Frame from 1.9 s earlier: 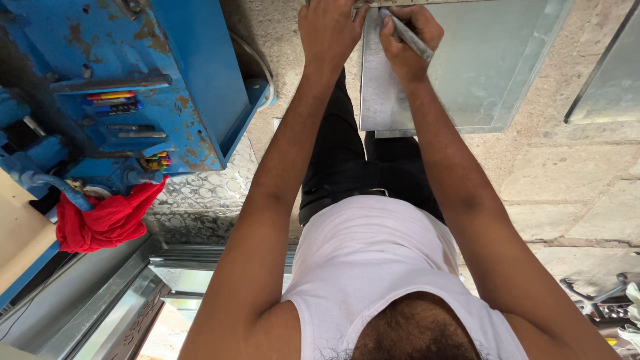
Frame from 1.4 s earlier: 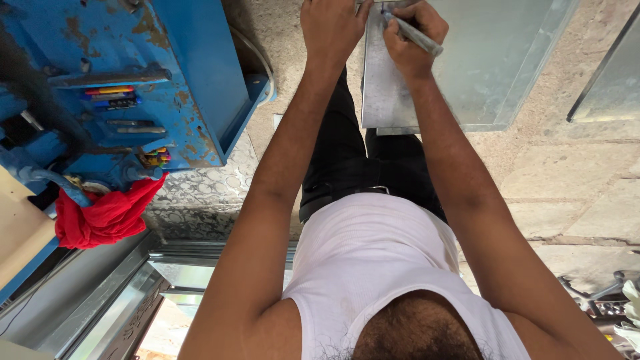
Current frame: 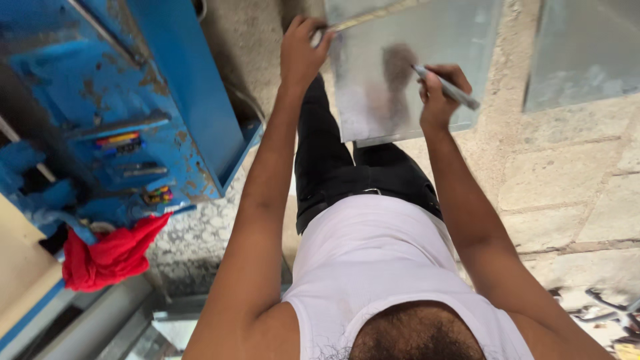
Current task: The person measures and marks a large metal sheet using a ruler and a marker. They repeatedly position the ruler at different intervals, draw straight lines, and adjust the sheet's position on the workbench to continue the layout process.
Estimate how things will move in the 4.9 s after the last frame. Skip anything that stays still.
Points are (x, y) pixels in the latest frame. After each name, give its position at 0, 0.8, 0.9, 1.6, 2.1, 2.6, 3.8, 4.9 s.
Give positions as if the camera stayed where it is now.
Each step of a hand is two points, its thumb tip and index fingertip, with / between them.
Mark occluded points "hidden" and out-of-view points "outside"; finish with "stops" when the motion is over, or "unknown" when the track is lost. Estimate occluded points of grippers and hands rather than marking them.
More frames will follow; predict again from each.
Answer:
gray marker: (447, 88) (555, 157) (565, 149) (590, 117) (594, 126) (598, 136) (455, 143) (427, 150)
blue tape measure: (318, 37) (383, 131) (391, 128) (377, 129) (395, 118) (525, 112) (342, 155) (412, 175)
galvanized metal sheet: (410, 65) (465, 25) (472, 27) (455, 29) (457, 29) outside hidden hidden
galvanized metal sheet: (588, 50) (588, 50) (588, 50) (581, 52) (604, 39) outside (424, 58) (434, 37)
left hand: (331, 33)/(321, 20) (392, 137)/(375, 118) (397, 138)/(381, 121) (391, 130)/(379, 113) (413, 118)/(405, 103) (548, 107)/(525, 82) (356, 146)/(357, 126) (421, 177)/(431, 139)
right hand: (430, 72)/(430, 71) (560, 140)/(566, 139) (566, 134)/(571, 138) (580, 104)/(596, 101) (603, 94)/(602, 102) (596, 122)/(609, 126) (442, 139)/(455, 125) (409, 150)/(410, 144)

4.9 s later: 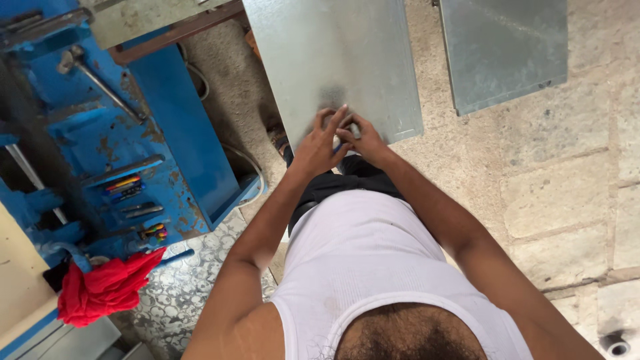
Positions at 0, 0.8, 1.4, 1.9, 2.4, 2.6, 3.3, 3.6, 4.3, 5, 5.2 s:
gray marker: (354, 130) (411, 21) (403, 24) (403, 20) (306, 59) (300, 54) (298, 55) (299, 54) (303, 56) (331, 84) (364, 107)
blue tape measure: (336, 143) (266, 68) (267, 60) (266, 53) (263, 55) (264, 57) (266, 57) (266, 57) (269, 59) (270, 54) (276, 49)
left hand: (346, 146)/(340, 106) (273, 69)/(267, 62) (273, 56)/(266, 52) (273, 52)/(267, 49) (269, 53)/(263, 50) (269, 53)/(264, 50) (270, 55)/(264, 49) (270, 55)/(264, 49) (273, 57)/(267, 52) (275, 52)/(269, 49) (279, 50)/(272, 46)
right hand: (337, 130)/(340, 128) (401, 19)/(408, 16) (389, 16)/(399, 15) (390, 12)/(402, 11) (289, 54)/(288, 49) (284, 53)/(284, 48) (283, 53)/(285, 48) (283, 52)/(285, 48) (286, 56)/(288, 52) (317, 87)/(318, 86) (346, 113)/(348, 112)

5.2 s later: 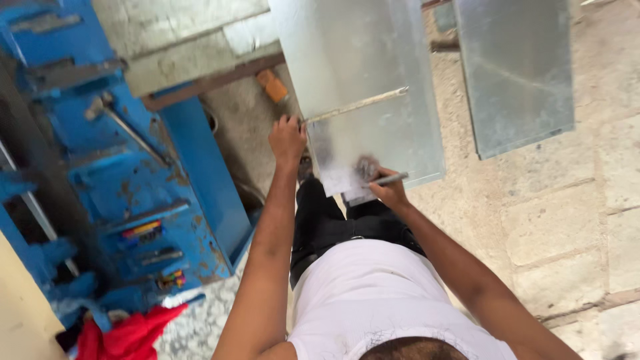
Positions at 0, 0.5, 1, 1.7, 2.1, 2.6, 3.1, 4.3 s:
gray marker: (388, 179) (432, 197) (426, 204) (498, 175) (504, 157) (515, 165) (536, 104) (520, 143)
blue tape measure: (301, 124) (301, 147) (332, 172) (356, 193) (429, 189) (440, 172) (450, 157) (446, 165)
galvanized metal sheet: (352, 90) (385, 78) (382, 99) (409, 104) (476, 75) stops
galvanized metal sheet: (517, 72) (517, 72) (517, 72) (517, 72) (523, 124) (497, 83) (512, 66) (489, 47)
left hand: (304, 125)/(297, 122) (312, 141)/(294, 118) (341, 179)/(331, 160) (367, 197)/(349, 183) (432, 179)/(429, 166) (459, 145)/(444, 144) (461, 145)/(447, 139) (461, 155)/(443, 146)
right hand: (370, 184)/(373, 184) (415, 187)/(415, 184) (421, 190)/(418, 180) (494, 162)/(498, 159) (510, 146)/(508, 145) (511, 156)/(520, 148) (535, 93)/(548, 87) (520, 129)/(521, 129)

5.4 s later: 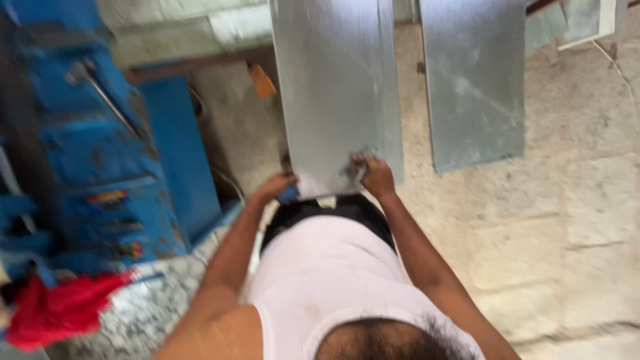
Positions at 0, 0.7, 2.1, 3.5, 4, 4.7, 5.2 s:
gray marker: (360, 173) (325, 168) (391, 76) (300, 87) (301, 89) (303, 91) (307, 92)
blue tape measure: (288, 192) (295, 171) (270, 87) (273, 84) stops
left hand: (300, 179)/(296, 175) (298, 176)/(303, 143) (277, 88)/(273, 83) stops
right hand: (358, 169)/(359, 158) (313, 163)/(317, 162) (382, 70)/(389, 70) (286, 82)/(289, 77) (288, 84)/(290, 80) (289, 86)/(291, 82) (292, 90)/(292, 86)

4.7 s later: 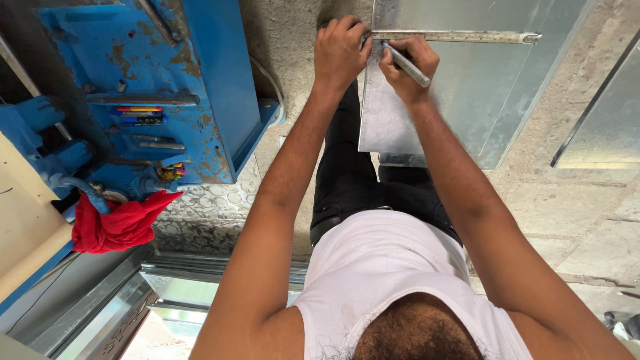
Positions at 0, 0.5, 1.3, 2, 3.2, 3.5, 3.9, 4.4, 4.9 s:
gray marker: (408, 66) (413, 70) (462, 129) (496, 162) (438, 146) (439, 147) (476, 151) (584, 142) (614, 124)
blue tape measure: (364, 39) (365, 39) (372, 41) (325, 104) (359, 123) (369, 135) (373, 130) (466, 136) (475, 132)
galvanized metal sheet: (465, 80) (465, 80) (465, 80) (452, 47) (454, 43) (448, 47) (478, 9) outside outside
galvanized metal sheet: (608, 115) (608, 115) (608, 115) (608, 115) (608, 115) (608, 115) (608, 115) (596, 75) (580, 57)
left hand: (370, 38)/(366, 30) (371, 38)/(366, 29) (377, 43)/(373, 36) (333, 106)/(329, 99) (370, 135)/(366, 120) (374, 147)/(370, 126) (377, 142)/(374, 115) (489, 124)/(486, 97) (498, 121)/(490, 113)
right hand: (388, 50)/(394, 45) (390, 56)/(393, 53) (439, 111)/(442, 111) (489, 147)/(492, 139) (425, 144)/(443, 127) (422, 148)/(445, 135) (478, 148)/(478, 134) (578, 130)/(592, 137) (600, 115)/(626, 108)

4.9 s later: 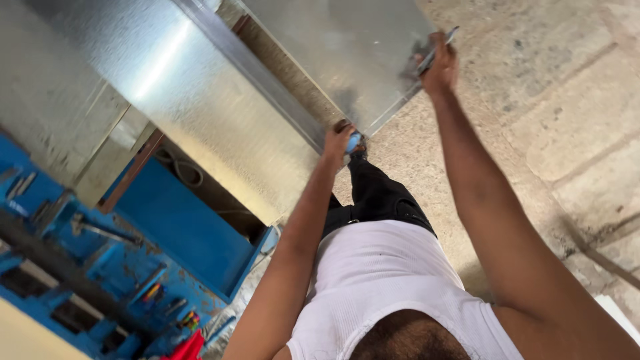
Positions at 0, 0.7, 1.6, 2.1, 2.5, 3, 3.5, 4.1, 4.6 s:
gray marker: (437, 51) (414, 65) (361, 102) (315, 152) (292, 163) (269, 166) (296, 75) (296, 79) (252, 108)
blue tape measure: (353, 142) (352, 137) (305, 168) (256, 210) (253, 197) (238, 189) (190, 168) (197, 159) (195, 158)
galvanized metal sheet: (345, 55) (339, 31) (270, 76) (217, 131) (225, 132) (209, 143) stops
left hand: (354, 124)/(353, 122) (352, 120)/(347, 116) (301, 155)/(298, 151) (254, 196)/(256, 193) (260, 198)/(248, 190) (246, 191)/(223, 162) (192, 167)/(190, 165) (199, 156)/(194, 153) (197, 155)/(193, 151)
right hand: (419, 56)/(427, 38) (386, 74)/(410, 44) (346, 106)/(355, 93) (308, 154)/(307, 143) (283, 167)/(283, 157) (257, 178)/(262, 164) (286, 71)/(289, 66) (287, 73)/(292, 71) (238, 105)/(243, 96)

